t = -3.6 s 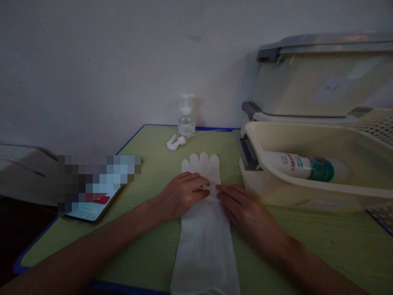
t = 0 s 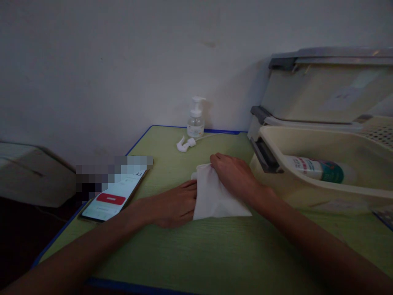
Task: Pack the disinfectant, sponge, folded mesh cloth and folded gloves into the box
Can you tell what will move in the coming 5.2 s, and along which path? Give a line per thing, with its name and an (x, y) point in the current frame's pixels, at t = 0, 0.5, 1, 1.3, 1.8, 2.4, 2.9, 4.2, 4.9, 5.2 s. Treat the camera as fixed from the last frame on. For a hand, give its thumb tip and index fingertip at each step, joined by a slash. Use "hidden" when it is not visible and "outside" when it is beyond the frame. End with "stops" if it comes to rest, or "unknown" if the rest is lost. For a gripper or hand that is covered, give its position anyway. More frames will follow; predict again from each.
white rubber gloves: (214, 195) (212, 193) (212, 190) (212, 189) (212, 189) (216, 190) (216, 189) (217, 189) (217, 188) (214, 183)
left hand: (206, 211)/(220, 213) (205, 207)/(222, 209) (202, 202)/(220, 209) (201, 203)/(216, 212) (201, 177)/(197, 169) (211, 186)/(215, 191) (218, 184)/(218, 186) (225, 186)/(217, 187) (222, 193)/(216, 186) (224, 201)/(223, 203)
right hand: (219, 164)/(215, 167) (217, 165)/(213, 167) (217, 165)/(213, 166) (218, 164)/(213, 165) (215, 163)/(214, 160) (214, 164)/(213, 161) (232, 180)/(234, 182) (237, 204)/(244, 207) (236, 206)/(228, 202) (237, 196)/(232, 194)

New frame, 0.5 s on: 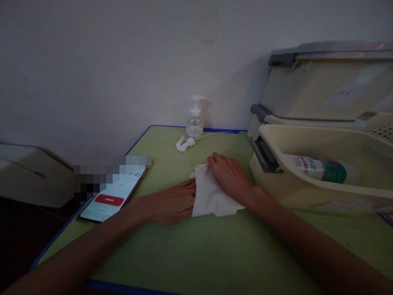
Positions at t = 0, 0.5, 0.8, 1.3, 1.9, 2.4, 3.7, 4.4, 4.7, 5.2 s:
white rubber gloves: (211, 193) (211, 190) (211, 189) (211, 189) (216, 190) (215, 189) (216, 190) (216, 188) (213, 183) (215, 181)
left hand: (203, 208)/(221, 210) (200, 203)/(218, 209) (200, 204)/(215, 213) (200, 177)/(195, 169) (210, 186)/(214, 191) (218, 184)/(217, 186) (224, 186)/(217, 187) (221, 193)/(215, 186) (223, 202)/(222, 203) (223, 202)/(226, 202)
right hand: (216, 164)/(212, 167) (216, 165)/(212, 166) (218, 163)/(213, 165) (214, 163)/(213, 160) (213, 163)/(212, 161) (231, 181)/(232, 182) (236, 204)/(244, 208) (235, 206)/(227, 202) (237, 196)/(231, 194) (232, 165)/(224, 161)

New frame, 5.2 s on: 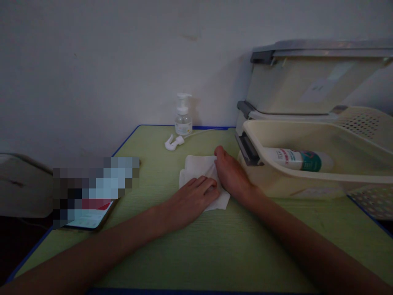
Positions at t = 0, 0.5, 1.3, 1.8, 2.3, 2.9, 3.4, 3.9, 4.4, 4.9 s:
white rubber gloves: (204, 178) (206, 181) (203, 180) (201, 178) (193, 202) (204, 202) (204, 197) (204, 196) (208, 197) (211, 196)
left hand: (212, 197)/(215, 197) (212, 197)/(217, 179) (211, 198)/(214, 176) (210, 193)/(221, 190) (183, 158)/(197, 191) (195, 164)/(222, 185) (184, 176)/(217, 205) (189, 208)/(193, 215) (221, 208)/(208, 174) (219, 210)/(208, 173)
right hand: (220, 161)/(213, 158) (219, 160)/(210, 158) (217, 206)/(213, 206) (216, 199)/(213, 202) (218, 178)/(212, 183) (216, 177)/(212, 176) (217, 175)/(212, 174) (216, 175)/(208, 175) (214, 174)/(209, 173) (231, 186)/(219, 189)

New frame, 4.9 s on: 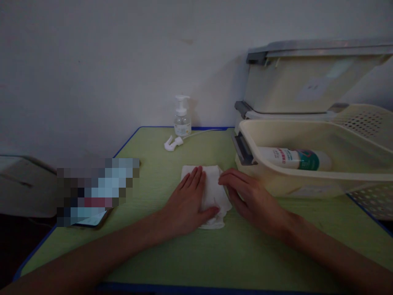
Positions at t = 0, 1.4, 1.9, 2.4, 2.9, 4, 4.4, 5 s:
left hand: (216, 209)/(205, 173) (206, 208)/(204, 215) (199, 191)/(197, 196) (194, 213)/(197, 209) (190, 205)/(194, 211) (192, 214)/(197, 219) (200, 206)/(204, 216) (200, 214)/(205, 222)
right hand: (226, 186)/(215, 188) (222, 211)/(219, 216) (222, 216)/(217, 222) (217, 213)/(209, 215) (211, 213)/(212, 217) (216, 217)/(215, 222) (218, 217)/(220, 224) (217, 215)/(217, 220)

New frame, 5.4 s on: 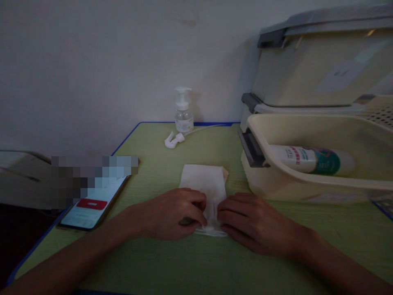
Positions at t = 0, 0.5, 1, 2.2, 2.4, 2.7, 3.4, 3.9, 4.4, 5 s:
white rubber gloves: (208, 198) (202, 199) (202, 198) (201, 198) (200, 198) (201, 198) (203, 199) (204, 199) (205, 199) (202, 198)
left hand: (195, 219)/(205, 230) (177, 196)/(182, 198) unknown
right hand: (221, 222)/(218, 225) (224, 224)/(211, 218) (222, 223)/(212, 224) (221, 223)/(213, 225) (221, 222)/(214, 225) (221, 223)/(214, 226) (220, 222)/(220, 228) (222, 196)/(214, 179) (214, 205)/(211, 176) (214, 207)/(209, 180)

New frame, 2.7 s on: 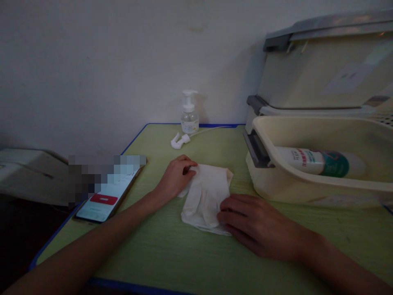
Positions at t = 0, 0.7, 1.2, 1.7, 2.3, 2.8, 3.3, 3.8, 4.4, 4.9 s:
left hand: (193, 171)/(199, 167) (221, 199)/(226, 175) (229, 211)/(229, 179) (223, 212)/(228, 179) (188, 187)/(182, 178) (185, 186)/(181, 183) (183, 183)/(186, 169) (188, 180)/(191, 163) (198, 176)/(194, 161) (198, 179)/(199, 166)
right hand: (226, 222)/(219, 225) (225, 221)/(224, 227) (227, 196)/(219, 179) (219, 205)/(216, 176) (219, 206)/(214, 181) (205, 211)/(197, 191) (206, 210)/(198, 192) (205, 212)/(198, 193) (206, 210)/(198, 194) (210, 200)/(206, 195)

